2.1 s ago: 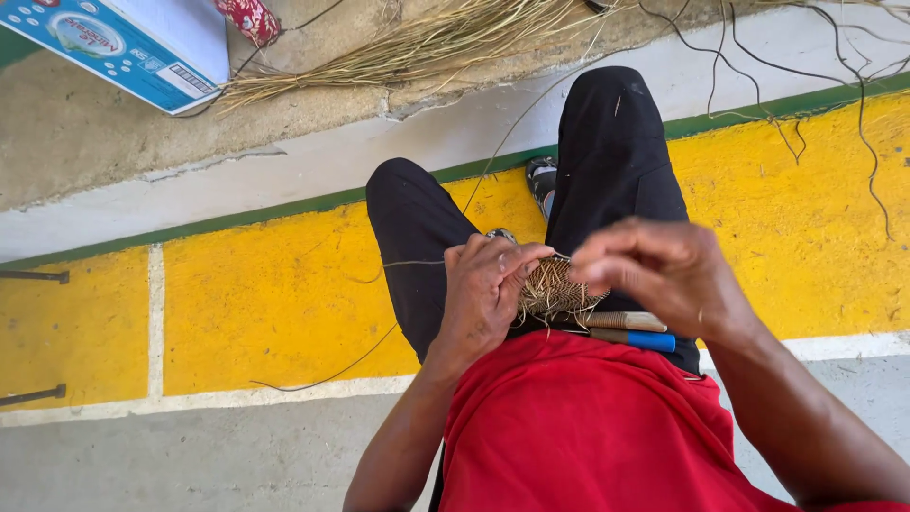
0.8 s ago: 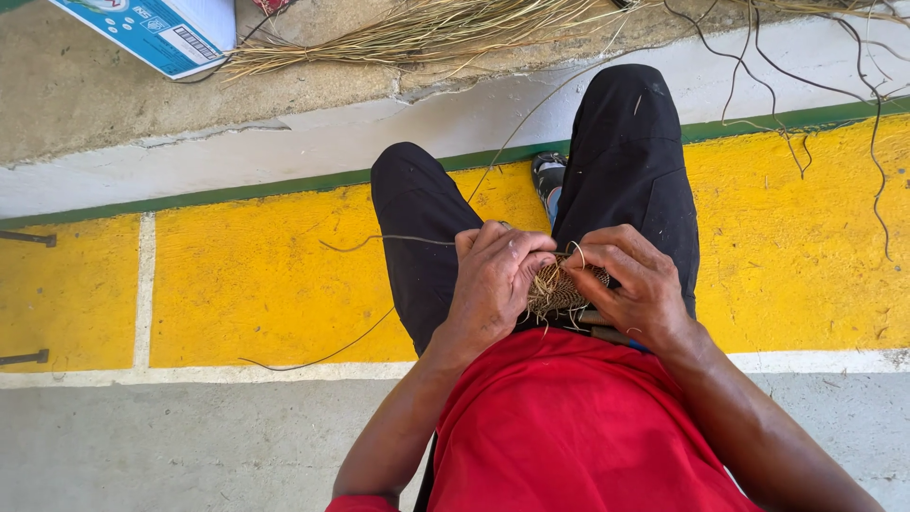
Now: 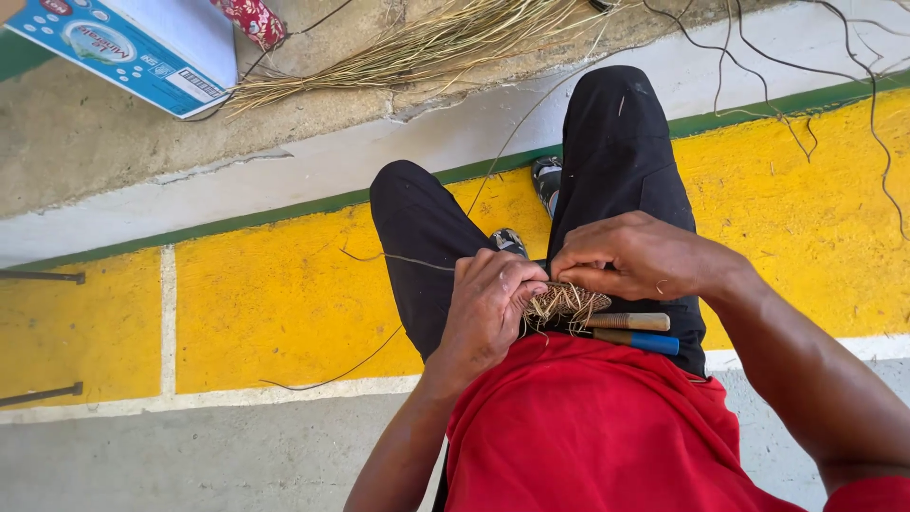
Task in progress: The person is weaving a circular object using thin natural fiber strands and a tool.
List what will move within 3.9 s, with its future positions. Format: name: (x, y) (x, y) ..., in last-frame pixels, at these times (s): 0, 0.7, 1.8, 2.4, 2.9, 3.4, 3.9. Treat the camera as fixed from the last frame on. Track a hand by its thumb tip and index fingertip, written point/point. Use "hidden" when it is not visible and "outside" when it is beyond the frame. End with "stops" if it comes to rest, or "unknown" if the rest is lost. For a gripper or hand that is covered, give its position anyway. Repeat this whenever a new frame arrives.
left hand: (543, 285)/(543, 275) (550, 267)/(546, 261) (525, 273)/(556, 253) (527, 269)/(553, 247) (545, 257)/(542, 252) (544, 262)/(540, 258) (548, 297)/(538, 284)
right hand: (568, 281)/(556, 273) (566, 245)/(566, 245) (571, 281)/(574, 264) (572, 274)/(577, 265) (563, 269)/(569, 258) (555, 279)/(566, 267) (572, 279)/(559, 259)

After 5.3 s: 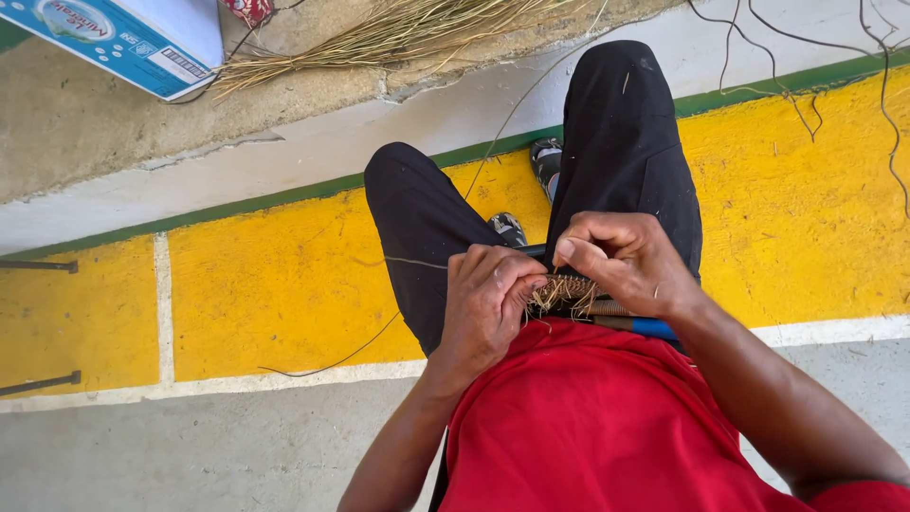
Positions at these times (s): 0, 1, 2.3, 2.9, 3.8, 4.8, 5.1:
round woven fiber disc: (557, 290) (520, 308) (554, 285) (554, 284) (564, 309) (563, 287) (555, 286)
left hand: (547, 283)/(543, 272) (524, 333)/(486, 328) (537, 265)/(566, 248) (541, 263)/(566, 243) (552, 302)/(550, 295) (547, 264)/(556, 254) (539, 266)/(561, 244)
right hand: (564, 248)/(567, 265) (563, 338)/(563, 310) (581, 276)/(587, 259) (571, 266)/(581, 259) (572, 302)/(563, 288) (590, 255)/(577, 254) (574, 278)/(568, 259)

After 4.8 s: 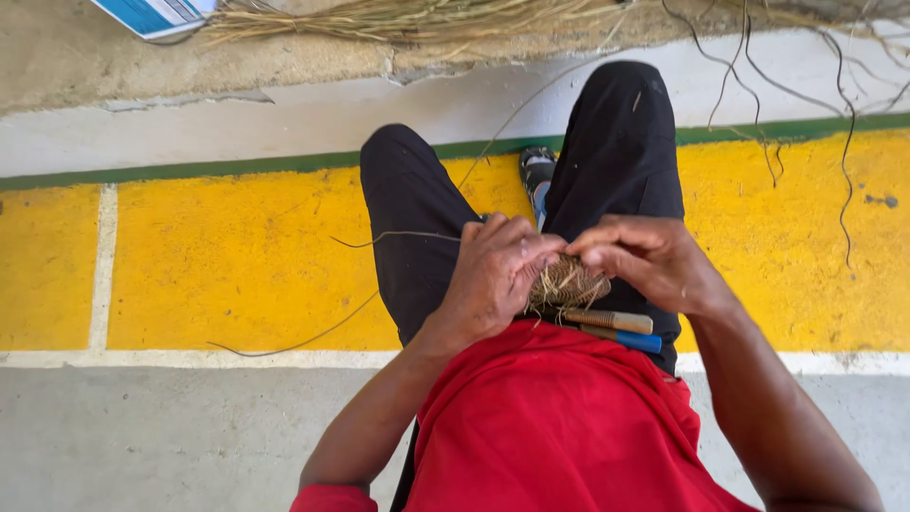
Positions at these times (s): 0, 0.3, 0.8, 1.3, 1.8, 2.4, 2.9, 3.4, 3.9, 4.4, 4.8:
round woven fiber disc: (560, 283) (554, 281) (551, 281) (553, 284) (563, 298) (558, 297) (549, 290) (541, 283) (542, 282) (550, 283) (555, 289)
left hand: (549, 258)/(560, 249) (539, 260)/(565, 240) (552, 253)/(563, 238) (557, 259)/(557, 250) (559, 292)/(553, 280) (552, 283)/(552, 274) (539, 269)/(538, 258) (509, 272)/(529, 252) (529, 292)/(529, 253) (531, 278)/(547, 254) (558, 271)/(568, 254)
right hand: (589, 255)/(576, 252) (574, 275)/(572, 255) (580, 273)/(581, 258) (573, 268)/(585, 268) (578, 287)/(569, 278) (565, 276)/(566, 271) (557, 272)/(556, 262) (563, 273)/(549, 257) (563, 273)/(554, 257) (561, 266)/(557, 252) (561, 267)/(559, 249)

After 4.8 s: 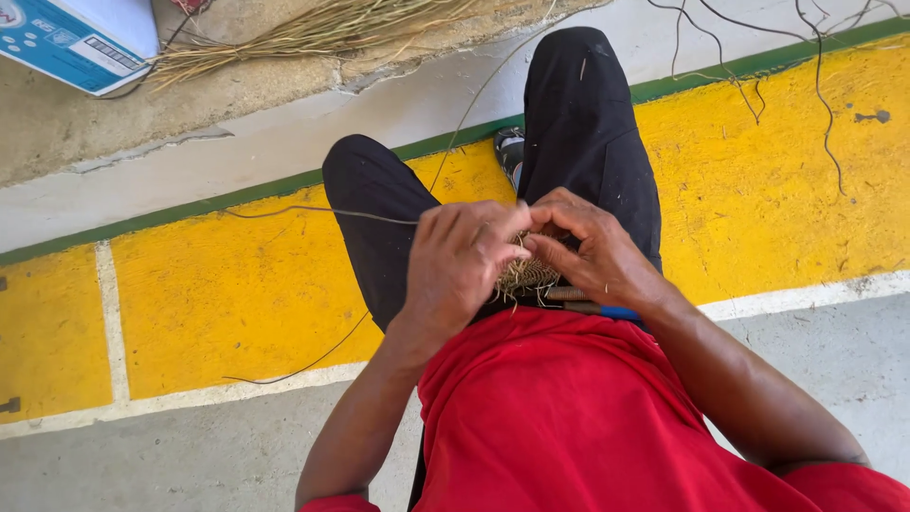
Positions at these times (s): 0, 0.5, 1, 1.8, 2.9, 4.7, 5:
round woven fiber disc: (523, 267) (473, 223) (498, 245) (533, 258) (466, 264) (490, 260) (479, 265)
blue-handled awl: (603, 310) (579, 309) (622, 300) (588, 298) (462, 254) (494, 189) (479, 191)
wooden-handled knife: (566, 293) (566, 293) (566, 293) hidden hidden hidden (877, 0)
left hand: (522, 249)/(527, 232) (432, 188)/(421, 178) (479, 219)/(466, 207) (537, 259)/(524, 243) (417, 229)/(413, 227) (446, 208)/(445, 199) (430, 191)/(425, 179)
right hand: (528, 244)/(524, 226) (587, 323)/(574, 293) (604, 323)/(595, 281) (563, 299)/(558, 255) (587, 286)/(591, 263) unknown

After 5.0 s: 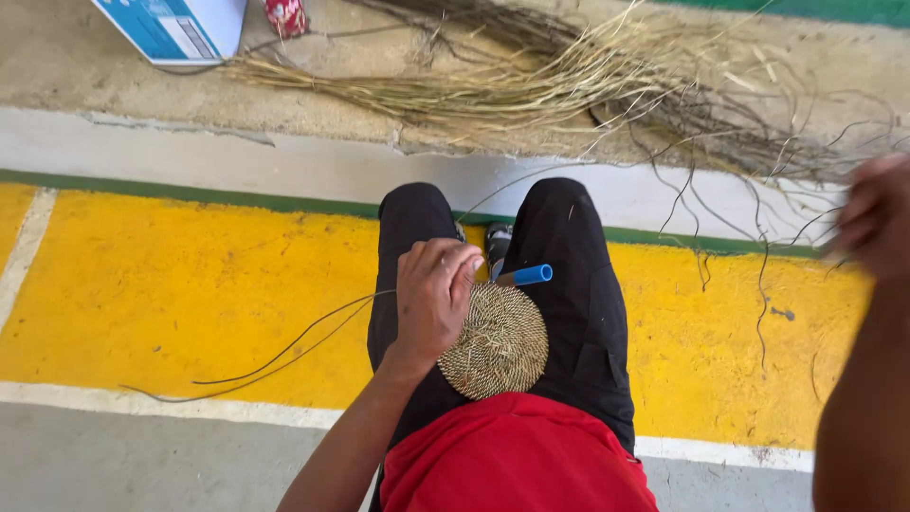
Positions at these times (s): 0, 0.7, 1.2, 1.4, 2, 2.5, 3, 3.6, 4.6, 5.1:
wooden-handled knife: (839, 245) (736, 277) (606, 306) (582, 323) (614, 347) (622, 346) (649, 351) (680, 356) (614, 358) (676, 356)
long pale fiber strand: hidden (599, 269) (536, 273) (567, 317) (600, 350) (608, 347) (601, 340) (606, 310) (623, 318) (615, 322)
left hand: (484, 261)/(483, 250) (545, 299)/(542, 289) (515, 299)/(525, 312) (543, 327)/(549, 347) (567, 367)/(571, 385) (567, 367)/(569, 387) (577, 356)/(579, 375) (532, 359)/(539, 376) (564, 366)/(558, 372) (489, 399)/(492, 405)
right hand: (850, 194)/(824, 214) (698, 285)/(694, 267) (614, 307)/(599, 299) (588, 328)/(573, 297) (607, 357)/(605, 330) (611, 357)/(607, 329) (625, 321)/(617, 318) (679, 295)/(666, 282) (581, 365)/(572, 345) (677, 297)/(669, 302)

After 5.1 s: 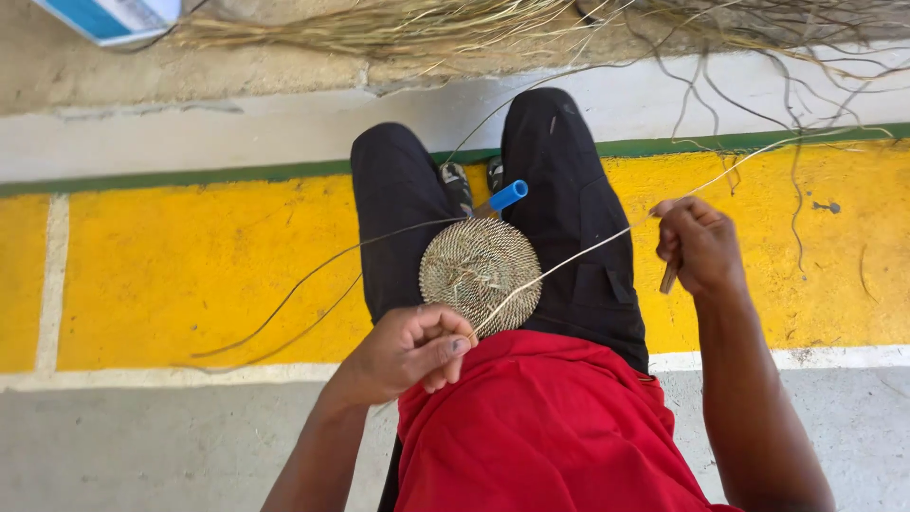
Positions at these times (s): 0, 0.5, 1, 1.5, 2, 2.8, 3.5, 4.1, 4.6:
wooden-handled knife: (670, 270) (601, 291) (569, 265) (588, 263) (548, 280) (577, 277) (554, 301) (635, 155) (546, 41)
long pale fiber strand: (597, 245) (566, 222) (556, 302) (562, 290) (552, 325) (563, 314) (552, 319) (542, 326) (495, 312)
left hand: (467, 339)/(473, 345) (482, 273)/(499, 270) (545, 306)/(537, 323) (529, 329)/(511, 348) (531, 315)/(530, 334) (540, 316)/(539, 331) (545, 311)/(534, 326) (495, 309)/(488, 330) (441, 271)/(450, 295)
right hand: (667, 208)/(660, 215) (627, 274)/(614, 282) (577, 270)/(562, 257) (618, 240)/(603, 240) (559, 285)/(542, 278) (586, 284)/(584, 264) (556, 311)/(551, 301) (605, 99)/(612, 95) (488, 63)/(478, 57)

